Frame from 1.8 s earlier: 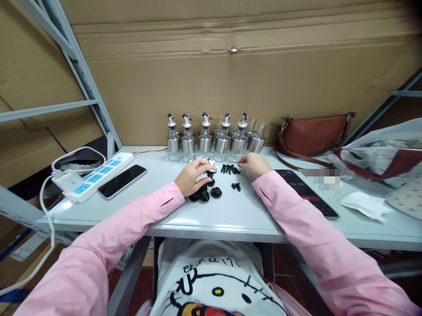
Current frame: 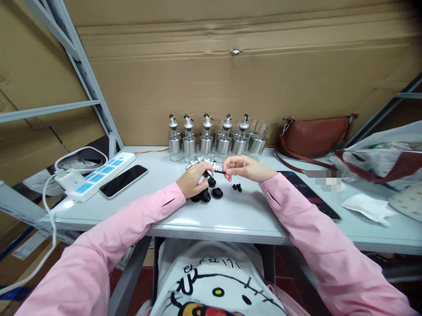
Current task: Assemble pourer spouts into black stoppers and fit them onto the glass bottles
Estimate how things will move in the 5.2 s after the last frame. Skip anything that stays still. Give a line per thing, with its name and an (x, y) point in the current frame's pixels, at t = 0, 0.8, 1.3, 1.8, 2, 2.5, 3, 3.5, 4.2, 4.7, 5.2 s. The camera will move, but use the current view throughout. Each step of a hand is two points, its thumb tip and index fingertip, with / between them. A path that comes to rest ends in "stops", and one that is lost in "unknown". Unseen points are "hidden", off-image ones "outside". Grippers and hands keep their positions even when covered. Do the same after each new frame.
left hand: (205, 179)/(214, 174) (203, 180)/(213, 176) (203, 180)/(212, 176) (203, 181)/(213, 177) (203, 182)/(213, 178) (206, 182)/(215, 177) (209, 183)/(216, 175) (209, 184)/(217, 162) (209, 182)/(216, 165) (209, 181)/(217, 163) (206, 181)/(215, 157)
right hand: (226, 173)/(225, 172) (223, 176)/(222, 171) (221, 174)/(220, 169) (221, 174)/(218, 167) (221, 174)/(217, 167) (221, 169)/(216, 166) (221, 167)/(217, 165) (222, 175)/(213, 165) (214, 176)/(213, 172) (214, 174)/(216, 170) (216, 168)/(216, 170)

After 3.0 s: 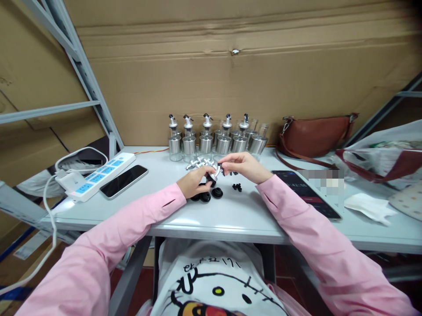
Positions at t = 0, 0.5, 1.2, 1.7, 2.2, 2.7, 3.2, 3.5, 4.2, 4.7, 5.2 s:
silver pourer spout with black stopper: (213, 175) (211, 176) (208, 176) (208, 175) (208, 174) (208, 175) (205, 176) (207, 176) (207, 176) (205, 174) (231, 141)
black spout lever: (222, 169) (219, 171) (214, 170) (214, 170) (214, 170) (215, 171) (212, 170) (214, 171) (213, 171) (212, 171) (239, 138)
left hand: (209, 182)/(215, 175) (208, 184)/(217, 162) (209, 182)/(216, 165) (209, 181)/(216, 163) (206, 181)/(215, 157) (205, 181)/(216, 162) (203, 181)/(212, 166) (204, 183)/(214, 168) (204, 182)/(216, 164) (203, 181)/(215, 164) (205, 173)/(210, 155)
right hand: (221, 167)/(217, 165) (222, 175)/(213, 165) (214, 176)/(213, 172) (214, 174)/(215, 170) (216, 168)/(216, 170) (217, 168)/(217, 171) (214, 174)/(212, 171) (216, 177)/(210, 173) (212, 178)/(210, 172) (208, 176)/(211, 172) (236, 141)/(236, 138)

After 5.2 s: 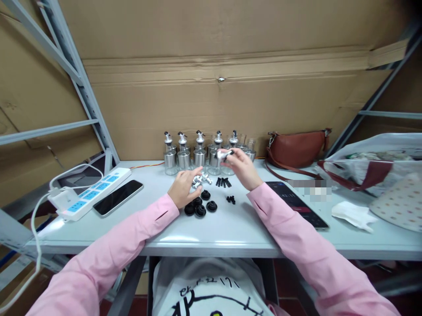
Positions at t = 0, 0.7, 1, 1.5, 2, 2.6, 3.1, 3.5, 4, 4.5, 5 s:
silver pourer spout with black stopper: (222, 155) (247, 144) (249, 146) (261, 152) (241, 167) (248, 166) (240, 167) (245, 158) (255, 161) (233, 163) (233, 164)
black spout lever: (229, 153) (243, 149) (249, 148) (260, 145) (239, 161) (246, 159) (244, 155) (249, 148) (257, 152) (240, 153) (239, 152)
glass bottle with steel sleeve: (249, 155) (245, 161) (247, 164) (244, 169) (223, 187) (225, 191) (223, 197) stops
left hand: (200, 186)/(203, 168) (210, 212)/(215, 202) (210, 207)/(215, 203) (210, 207)/(213, 206) (208, 206)/(208, 202) (208, 207)/(208, 202) (216, 215)/(214, 199) stops
right hand: (227, 156)/(227, 153) (244, 147)/(244, 145) (246, 148)/(248, 150) (253, 146)/(254, 154) (229, 162)/(231, 172) (235, 160)/(233, 168) (236, 158)/(234, 170) (253, 138)/(241, 154) (260, 141)/(252, 154) (245, 152)/(235, 151) (240, 153)/(232, 146)

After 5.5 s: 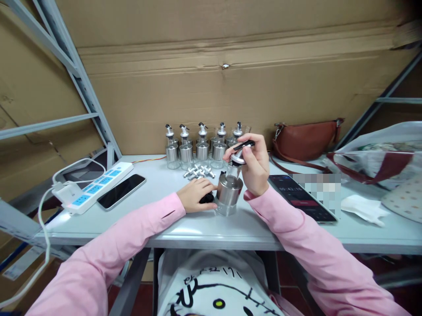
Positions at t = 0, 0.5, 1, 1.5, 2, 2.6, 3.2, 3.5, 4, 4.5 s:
silver pourer spout with black stopper: (238, 157) (233, 160) (230, 164) (238, 164) (269, 138) (267, 137) (258, 131) (255, 130) stops
black spout lever: (245, 145) (240, 147) (237, 151) (240, 152) (280, 128) (266, 125) (260, 124) (256, 123) stops
glass bottle with steel sleeve: hidden hidden (222, 193) (234, 193) (248, 172) (258, 164) (252, 152) stops
left hand: (219, 207)/(218, 193) (219, 208)/(218, 193) (219, 208)/(218, 193) (218, 208)/(218, 194) (216, 206)/(221, 184) (216, 205)/(220, 186) (217, 200)/(220, 187) (216, 200)/(220, 187) (214, 195)/(216, 188) (193, 177)/(192, 171)
right hand: (243, 147)/(240, 142) (240, 149)/(235, 144) (238, 153)/(236, 149) (235, 157)/(234, 152) (254, 138)/(265, 124) (253, 142)/(264, 123) (245, 162)/(250, 145) (247, 162)/(248, 144) (235, 157)/(234, 147) (210, 180)/(210, 184)

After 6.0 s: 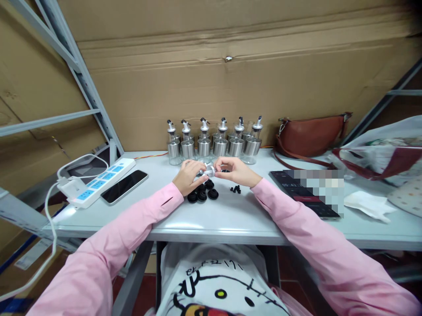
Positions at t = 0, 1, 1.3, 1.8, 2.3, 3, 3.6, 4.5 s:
silver pourer spout: (209, 170) (213, 175) (212, 177) stops
small black spout plug: hidden hidden hidden hidden hidden (225, 184) (221, 164) (219, 172)
left hand: (208, 175)/(206, 174) (214, 190)/(210, 177) (215, 193)/(210, 180) stops
right hand: (214, 176)/(220, 173) (218, 174)/(215, 166) (216, 173)/(214, 167) (224, 181)/(225, 180) (229, 187)/(227, 184) (225, 185)/(223, 186) (222, 164)/(217, 165) (219, 168)/(217, 170)

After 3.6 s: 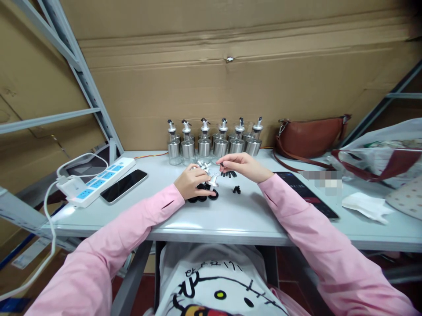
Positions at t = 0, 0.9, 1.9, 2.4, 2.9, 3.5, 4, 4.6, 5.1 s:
silver pourer spout: (214, 181) (213, 179) (214, 178) (212, 176) (217, 166) (220, 167) (221, 168) (222, 163) (216, 164)
small black spout plug: (221, 164) (219, 172) (220, 172) (219, 171) (224, 159) (224, 161) (226, 159) (228, 158) (224, 159)
round black stopper: hidden hidden hidden hidden (210, 185) (210, 174) stops
left hand: (216, 196)/(210, 182) (215, 194)/(210, 180) (215, 195)/(211, 181) (214, 191)/(211, 175) (208, 183)/(212, 183) (208, 174)/(206, 172) (204, 175)/(206, 173) (209, 176)/(208, 176) (210, 178)/(207, 177)
right hand: (222, 165)/(217, 166) (219, 169)/(217, 170) (222, 173)/(214, 173) (220, 169)/(212, 170) (225, 157)/(219, 159) (223, 158)/(218, 162) (224, 158)/(219, 163) (227, 155)/(221, 158) (223, 158)/(218, 159)

